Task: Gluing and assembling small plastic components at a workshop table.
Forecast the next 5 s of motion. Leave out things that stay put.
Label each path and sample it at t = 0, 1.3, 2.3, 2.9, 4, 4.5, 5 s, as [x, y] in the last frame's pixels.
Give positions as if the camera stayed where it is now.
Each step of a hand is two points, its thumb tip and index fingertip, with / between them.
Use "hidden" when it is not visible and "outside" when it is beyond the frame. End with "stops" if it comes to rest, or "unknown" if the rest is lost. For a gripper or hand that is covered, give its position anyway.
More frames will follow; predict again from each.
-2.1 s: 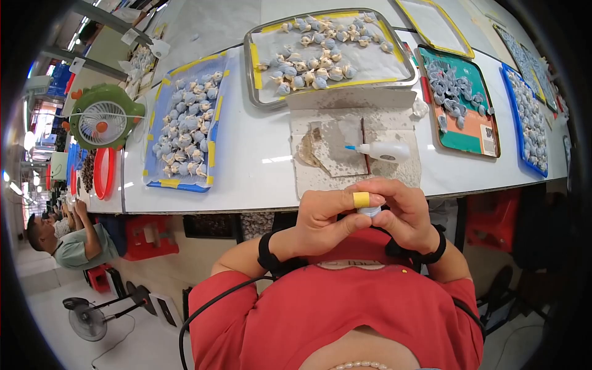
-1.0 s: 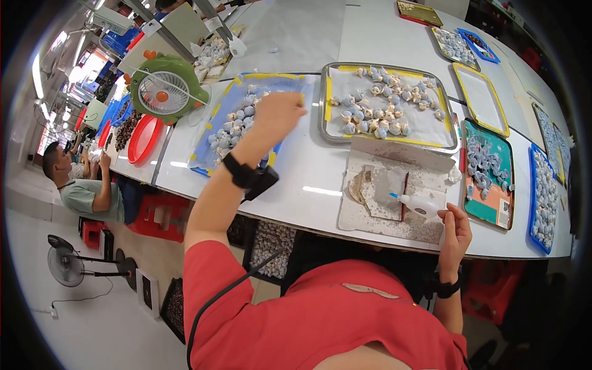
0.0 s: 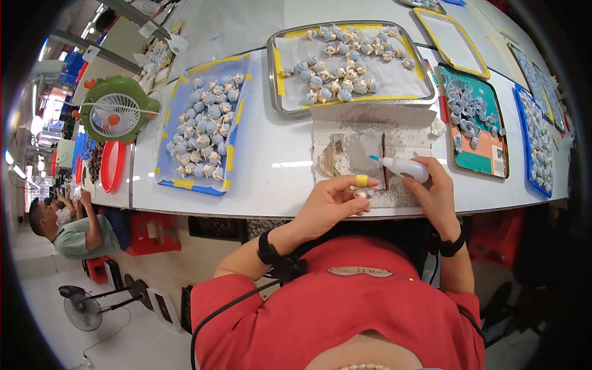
white glue bottle with blue nozzle: [407, 168] [429, 213] [436, 203] [416, 163] stops
small doll head with blue hair: [362, 192] [370, 199] [370, 194] [371, 201] [374, 202] stops
blue plastic hair piece: hidden hidden hidden hidden [478, 150] [476, 148] [461, 157]
left hand: [367, 200]/[372, 178] [375, 212]/[375, 187] [370, 203]/[370, 184] [370, 210]/[372, 190] [375, 210]/[379, 190] stops
right hand: [410, 181]/[417, 164] [423, 213]/[439, 204] [430, 203]/[443, 195] [467, 155]/[467, 149] [474, 151]/[480, 145] [474, 150]/[476, 140] [478, 151]/[480, 155]

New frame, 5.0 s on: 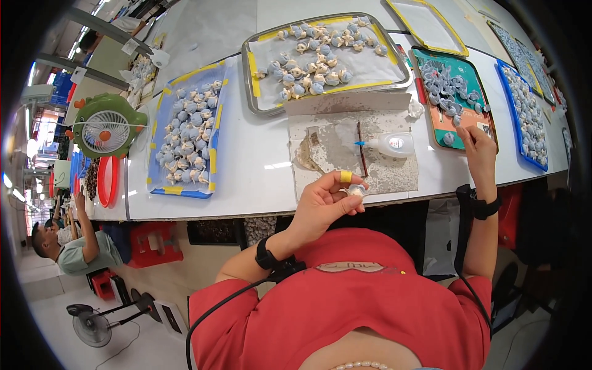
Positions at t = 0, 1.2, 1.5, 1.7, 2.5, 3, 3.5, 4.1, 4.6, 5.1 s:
small doll head with blue hair: [356, 191] [354, 190] [354, 190] [355, 190] [355, 186] [361, 189] [355, 187] [361, 201] [367, 201] [369, 212]
blue plastic hair piece: hidden hidden hidden [447, 114] [442, 128] [368, 190] [356, 189] [362, 202] [368, 202] [369, 213]
right hand: [461, 128]/[464, 133] [455, 133]/[456, 125] [454, 130]/[453, 118] [449, 123]/[445, 107] [438, 136]/[446, 127] [365, 205]/[378, 188] [368, 199]/[372, 192] [370, 207]/[373, 180] [372, 217]/[368, 178] [372, 229]/[359, 186]

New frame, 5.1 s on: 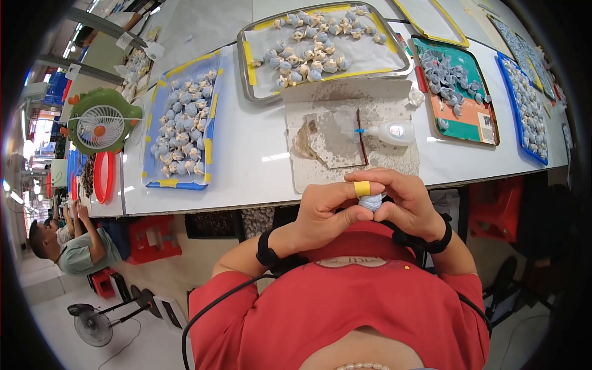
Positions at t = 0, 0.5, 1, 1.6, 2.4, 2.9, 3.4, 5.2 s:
white glue bottle with blue nozzle: [391, 132] [391, 132] [391, 132] [391, 132] [397, 138] [422, 160] [429, 188] [395, 139]
small doll head with blue hair: hidden hidden hidden hidden [274, 55] [352, 170] [359, 180] [359, 186]
left hand: [370, 215]/[379, 187] [373, 223]/[382, 200] [374, 215]/[385, 199] [246, 126]/[239, 110] [280, 64]/[280, 46] [355, 181]/[357, 157] [362, 194]/[364, 168] [351, 184]/[366, 171]
right hand: [374, 219]/[360, 175] [375, 234]/[363, 184] [375, 229]/[368, 184] [399, 162]/[394, 146] [398, 148]/[404, 129] [425, 163]/[430, 150] [424, 191]/[440, 174] [399, 137]/[402, 135]

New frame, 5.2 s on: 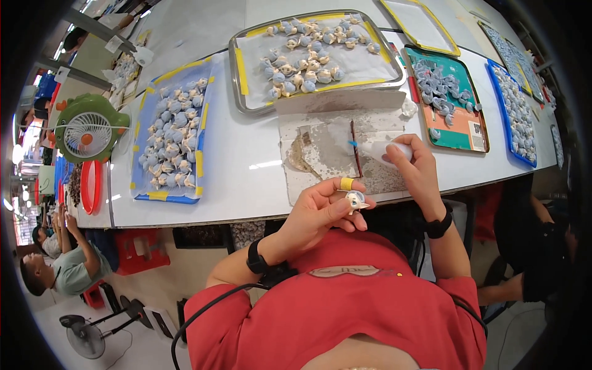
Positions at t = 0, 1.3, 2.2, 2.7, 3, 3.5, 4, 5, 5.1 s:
white glue bottle with blue nozzle: [388, 151] [383, 140] stops
small doll head with blue hair: [355, 200] [361, 195] [367, 204] [372, 210] [368, 216] [375, 223] [378, 221] [372, 208] [371, 208]
blue plastic hair piece: hidden [365, 196] [368, 206] [373, 211] [369, 218] [375, 225] [378, 223] [372, 210] [371, 210]
left hand: [348, 198]/[361, 184] [358, 199]/[366, 177] [363, 213]/[370, 192] [369, 224]/[377, 193] [370, 229]/[376, 203] [375, 235]/[385, 213] [376, 234]/[389, 211] [362, 217]/[378, 198] [361, 216]/[376, 196]
right hand: [392, 149]/[395, 146] [370, 207]/[376, 191] [375, 216]/[375, 187] [376, 223]/[363, 185] [373, 225]/[359, 192] [380, 236]/[367, 200] [379, 235]/[371, 199] [382, 216]/[367, 181] [384, 213]/[367, 181]

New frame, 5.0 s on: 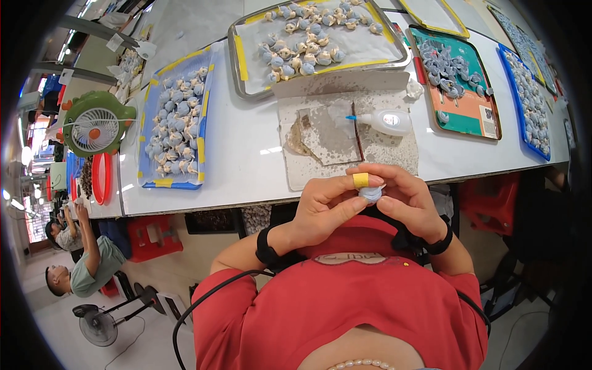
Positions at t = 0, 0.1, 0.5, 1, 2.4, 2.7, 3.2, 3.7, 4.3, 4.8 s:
white glue bottle with blue nozzle: [387, 122] [387, 122] [387, 122] [387, 122] [387, 122] [387, 122] [394, 123] [398, 119] [391, 125] [395, 122]
small doll head with blue hair: hidden hidden hidden hidden hidden hidden [273, 51] [319, 138] [338, 149] [336, 139]
left hand: [362, 202]/[378, 183] [361, 202]/[376, 180] [364, 202]/[380, 180] [365, 199]/[379, 178] [215, 160]/[200, 151] [214, 115]/[207, 101] [270, 64]/[272, 56] [309, 135]/[321, 124] [336, 148]/[344, 142] [339, 144]/[345, 130]
right hand: [382, 202]/[366, 164] [384, 199]/[366, 165] [386, 197]/[366, 166] [385, 193]/[365, 166] [398, 175]/[392, 133] [406, 141]/[401, 123] [412, 135]/[410, 110] [408, 132]/[407, 105] [396, 139]/[399, 115] [397, 131]/[403, 108]

